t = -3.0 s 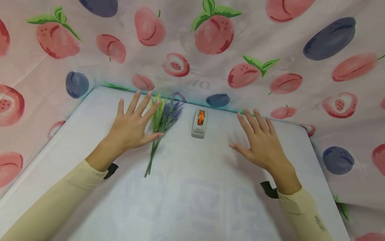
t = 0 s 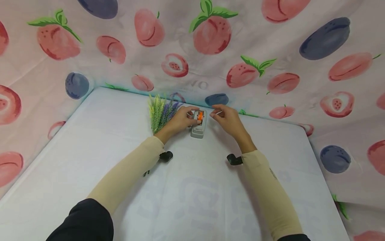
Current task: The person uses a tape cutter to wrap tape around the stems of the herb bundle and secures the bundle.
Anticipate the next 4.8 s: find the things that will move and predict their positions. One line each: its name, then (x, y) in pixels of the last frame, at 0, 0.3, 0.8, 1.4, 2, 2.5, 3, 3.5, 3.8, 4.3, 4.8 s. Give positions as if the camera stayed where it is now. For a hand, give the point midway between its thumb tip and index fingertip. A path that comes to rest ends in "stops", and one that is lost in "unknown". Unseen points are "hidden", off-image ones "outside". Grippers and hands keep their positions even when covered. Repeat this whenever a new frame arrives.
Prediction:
right hand: (212, 111) (209, 111) (202, 114) (200, 114) (200, 116) (201, 116) (204, 118) (204, 120) (205, 114) stops

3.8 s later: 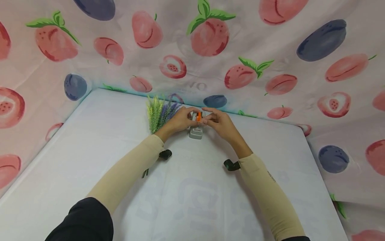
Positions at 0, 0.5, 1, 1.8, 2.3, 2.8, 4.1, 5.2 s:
right hand: (204, 115) (202, 118) (201, 116) (200, 122) (200, 127) (200, 128) (200, 129) (199, 132)

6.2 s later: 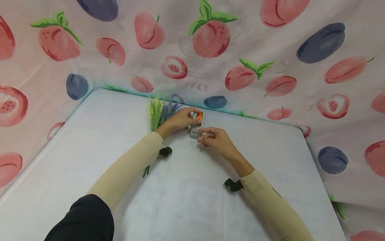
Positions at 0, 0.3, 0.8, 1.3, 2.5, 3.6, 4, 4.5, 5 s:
strip of clear tape: (199, 129) (198, 130) (198, 134) (197, 137) (196, 144) (195, 147) stops
right hand: (200, 135) (200, 136) (200, 139) (199, 145) (197, 156) (196, 163) (198, 161) (197, 162) (195, 167)

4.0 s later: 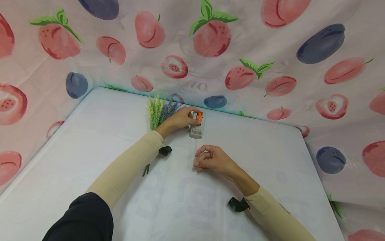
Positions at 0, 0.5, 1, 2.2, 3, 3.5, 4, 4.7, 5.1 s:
yellow and purple herb bundle: (158, 123) (158, 123) (158, 123) (158, 123) (158, 123) (158, 123) (163, 131) stops
left hand: (202, 117) (202, 117) (202, 117) (190, 116) (161, 130) (157, 143) (159, 147) (160, 147) (156, 144)
right hand: (198, 160) (197, 162) (195, 167) (195, 171) stops

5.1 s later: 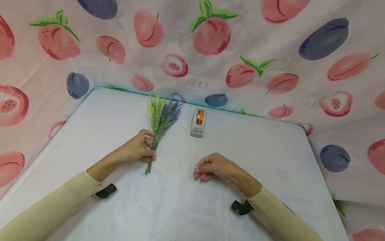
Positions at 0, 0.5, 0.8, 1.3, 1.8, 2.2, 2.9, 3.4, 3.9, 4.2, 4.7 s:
yellow and purple herb bundle: (159, 129) (161, 129) (164, 129) (175, 130) (186, 131) (196, 133) (211, 137) (217, 143) (218, 148) (220, 152) (223, 156)
left hand: (157, 143) (158, 145) (159, 147) (166, 153) (174, 156) (178, 156) (187, 151) (190, 155) (191, 158) stops

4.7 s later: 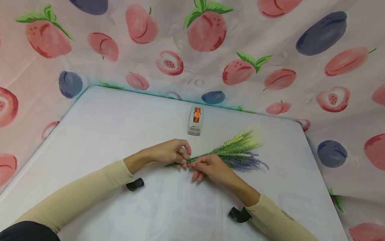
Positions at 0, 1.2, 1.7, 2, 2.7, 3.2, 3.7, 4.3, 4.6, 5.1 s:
yellow and purple herb bundle: (220, 155) (228, 152) (231, 158) (233, 158) (236, 161) (236, 159) (238, 159) (236, 154) stops
right hand: (192, 167) (195, 160) (197, 161) (200, 160) (197, 160) (198, 156) (200, 157) stops

